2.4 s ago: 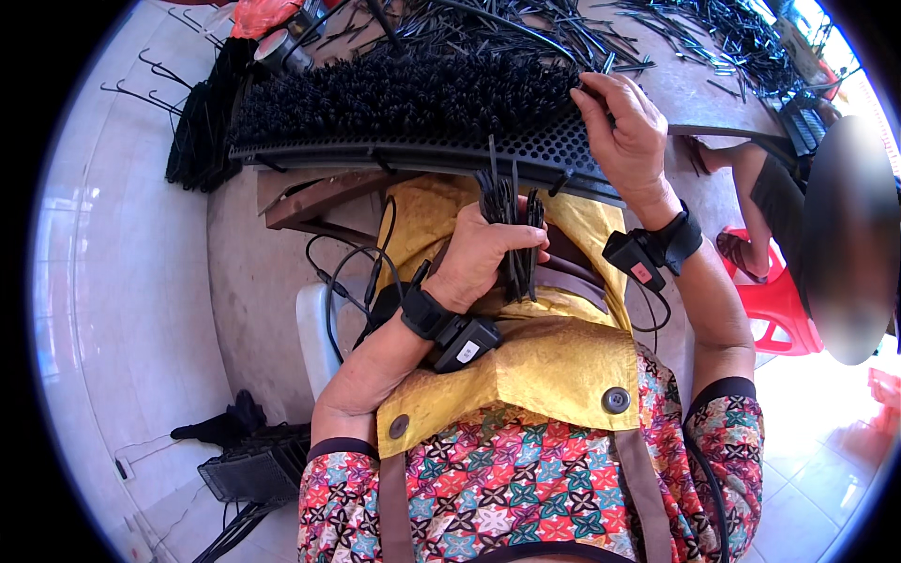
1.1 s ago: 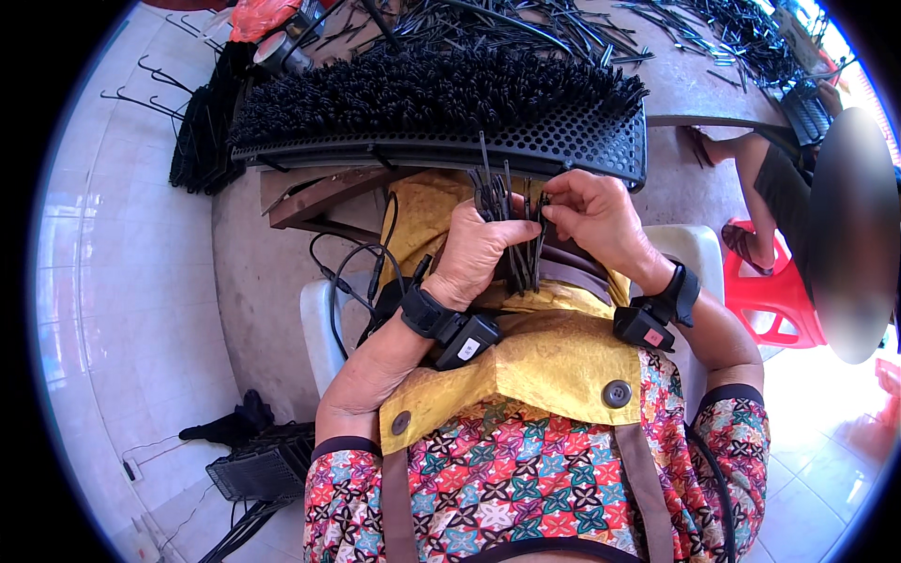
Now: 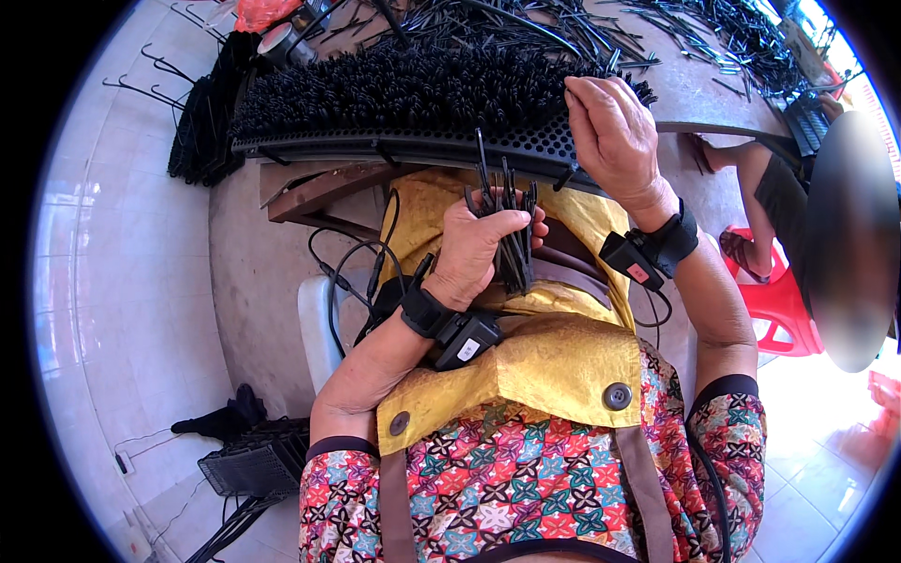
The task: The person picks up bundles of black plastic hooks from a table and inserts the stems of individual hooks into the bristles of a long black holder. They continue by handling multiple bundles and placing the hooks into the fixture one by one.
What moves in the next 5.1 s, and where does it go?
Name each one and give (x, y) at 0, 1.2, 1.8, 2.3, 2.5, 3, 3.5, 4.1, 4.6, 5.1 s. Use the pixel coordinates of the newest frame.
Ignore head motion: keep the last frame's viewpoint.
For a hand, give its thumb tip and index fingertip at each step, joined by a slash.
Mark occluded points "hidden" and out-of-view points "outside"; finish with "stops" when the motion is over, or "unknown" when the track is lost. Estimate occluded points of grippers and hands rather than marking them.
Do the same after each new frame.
single black plastic hook: hidden hidden hidden (537, 193) (532, 186) (521, 190) (544, 197) (589, 108) (555, 110) hidden
left hand: (523, 214)/(527, 202) (522, 214)/(520, 198) (524, 213)/(520, 199) (530, 213)/(525, 201) (521, 208)/(514, 197) (516, 203)/(508, 196) (523, 212)/(518, 203) (532, 221)/(529, 213) unknown
right hand: (573, 103)/(570, 81) (570, 96)/(570, 79) (532, 192)/(524, 168) (543, 183)/(538, 156) (534, 198)/(532, 157) (551, 265)/(532, 247) (573, 255)/(560, 226) (633, 90)/(623, 81) (577, 107)/(574, 90) (548, 110)/(543, 92)

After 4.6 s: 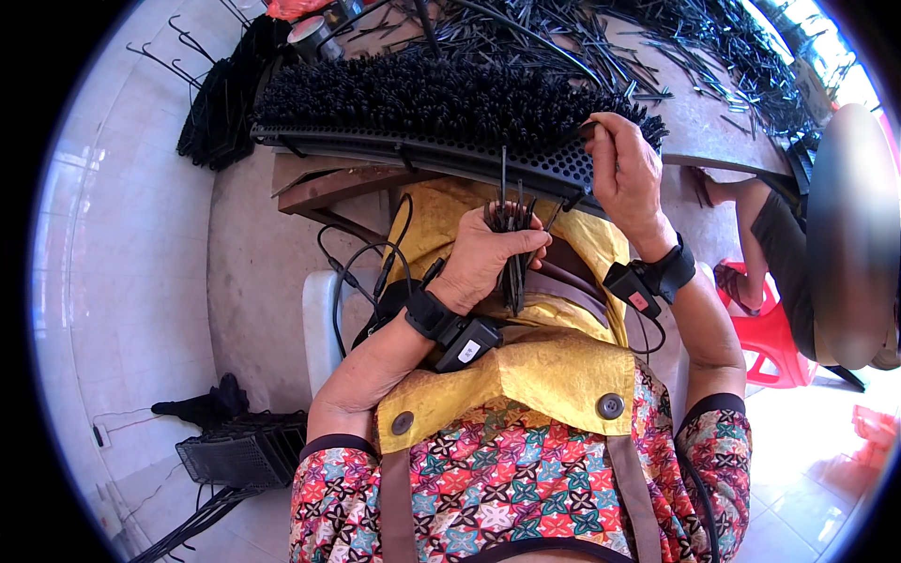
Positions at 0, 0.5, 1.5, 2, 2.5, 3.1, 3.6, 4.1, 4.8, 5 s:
single black plastic hook: hidden hidden hidden hidden (540, 244) (586, 143) hidden hidden hidden hidden
single black plastic hook: hidden hidden hidden hidden hidden hidden hidden (536, 192) (573, 205) (573, 174)
right hand: (595, 135)/(593, 119) (567, 135)/(564, 117) (563, 143)/(560, 121) (545, 149)/(543, 136) (545, 203)/(545, 195) (607, 129)/(612, 126) (544, 161)/(546, 133) (537, 182)/(538, 161) (600, 178)/(598, 170) (619, 194)/(627, 183)

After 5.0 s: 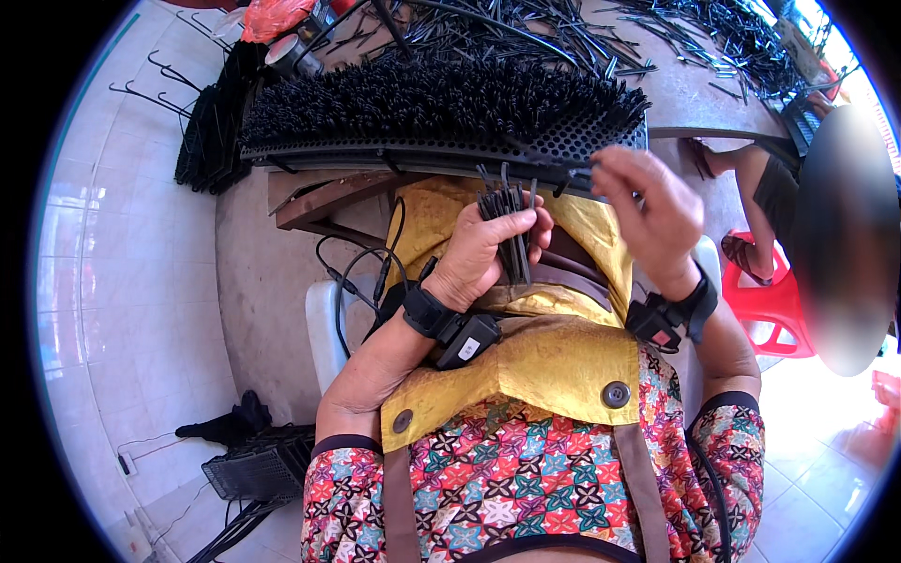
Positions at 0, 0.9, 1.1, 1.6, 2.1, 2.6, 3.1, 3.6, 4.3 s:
single black plastic hook: hidden hidden (558, 210) (600, 154) (575, 106) hidden hidden hidden hidden
single black plastic hook: hidden hidden hidden hidden (542, 257) (545, 249) (543, 251) (546, 240) (582, 253)
left hand: (529, 210)/(538, 203) (534, 217)/(540, 203) (543, 233)/(549, 216) (544, 226)/(543, 213) (540, 224)/(540, 214) (534, 219)/(534, 210) (530, 211)/(526, 206) (510, 192)/(519, 197) (521, 213)/(519, 210)
right hand: (602, 174)/(609, 162) (566, 245)/(571, 227) (566, 212)/(567, 198) (621, 138)/(629, 124) (600, 92)/(607, 77) (587, 115)/(575, 96) (549, 228)/(552, 212) (567, 255)/(545, 228) (579, 249)/(566, 211)

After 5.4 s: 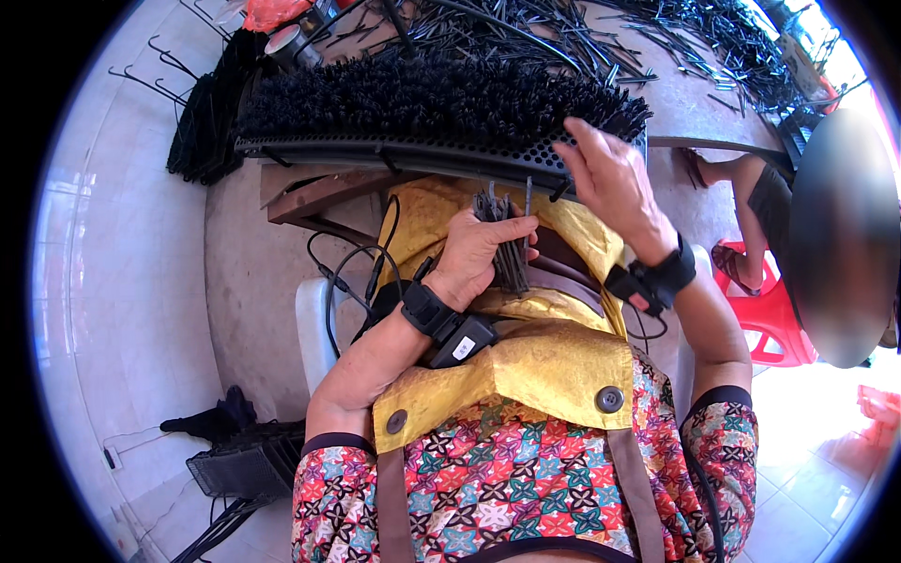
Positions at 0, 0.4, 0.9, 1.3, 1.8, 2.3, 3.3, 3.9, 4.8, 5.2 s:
single black plastic hook: hidden (545, 223) (545, 236) (543, 243) (539, 239) (532, 184) (596, 167) hidden hidden hidden
left hand: (529, 221)/(524, 216) (542, 241)/(545, 227) (536, 237)/(549, 229) (536, 235)/(548, 229) (502, 202)/(510, 206) (510, 186)/(526, 197) (538, 225)/(542, 223) (536, 233)/(536, 220) (534, 226)/(541, 214) (538, 234)/(533, 214)
right hand: (559, 152)/(567, 130) (541, 214)/(542, 191) (543, 217)/(544, 196) (543, 219)/(542, 210) (553, 210)/(555, 204) (566, 265)/(557, 237) (629, 141)/(638, 136) (607, 107)/(611, 98) (623, 133)/(631, 116) (607, 108)/(610, 91)

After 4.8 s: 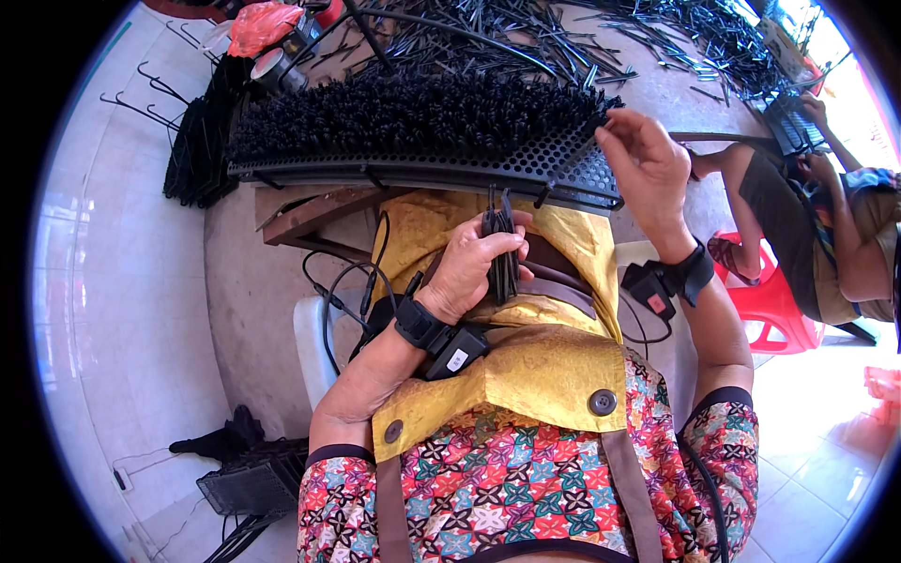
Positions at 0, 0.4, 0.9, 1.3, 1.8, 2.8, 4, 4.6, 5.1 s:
single black plastic hook: hidden hidden hidden (540, 200) (555, 132) hidden hidden hidden hidden
single black plastic hook: hidden hidden hidden hidden hidden hidden hidden (561, 255) (580, 173)
right hand: (599, 134)/(607, 116) (583, 110)/(584, 93) (533, 215)/(532, 194) (569, 168)/(567, 159) (596, 111)/(597, 100) (597, 130)/(607, 123) (530, 214)/(537, 186) (551, 238)/(544, 227) (575, 147)/(572, 133)

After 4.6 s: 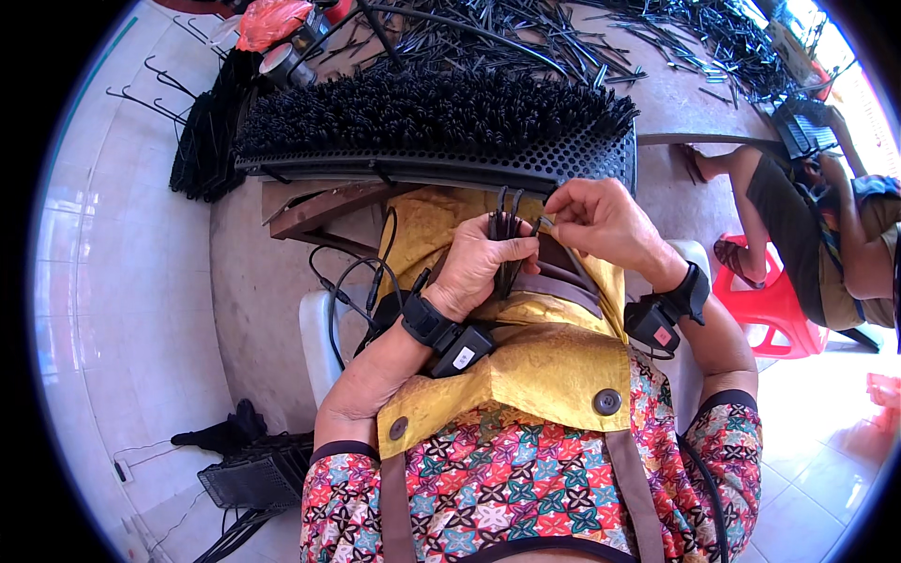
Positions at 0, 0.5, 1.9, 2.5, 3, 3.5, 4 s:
single black plastic hook: (569, 253) (589, 172) hidden hidden hidden hidden hidden
left hand: (531, 236)/(526, 227) (518, 217)/(524, 219) (536, 242)/(543, 237) (537, 242)/(547, 239) stops
right hand: (559, 236)/(551, 225) (584, 145)/(581, 131) (557, 148)/(536, 113) (543, 167)/(542, 145) (592, 133)/(598, 125) (554, 140)/(543, 117) (546, 201)/(543, 179)

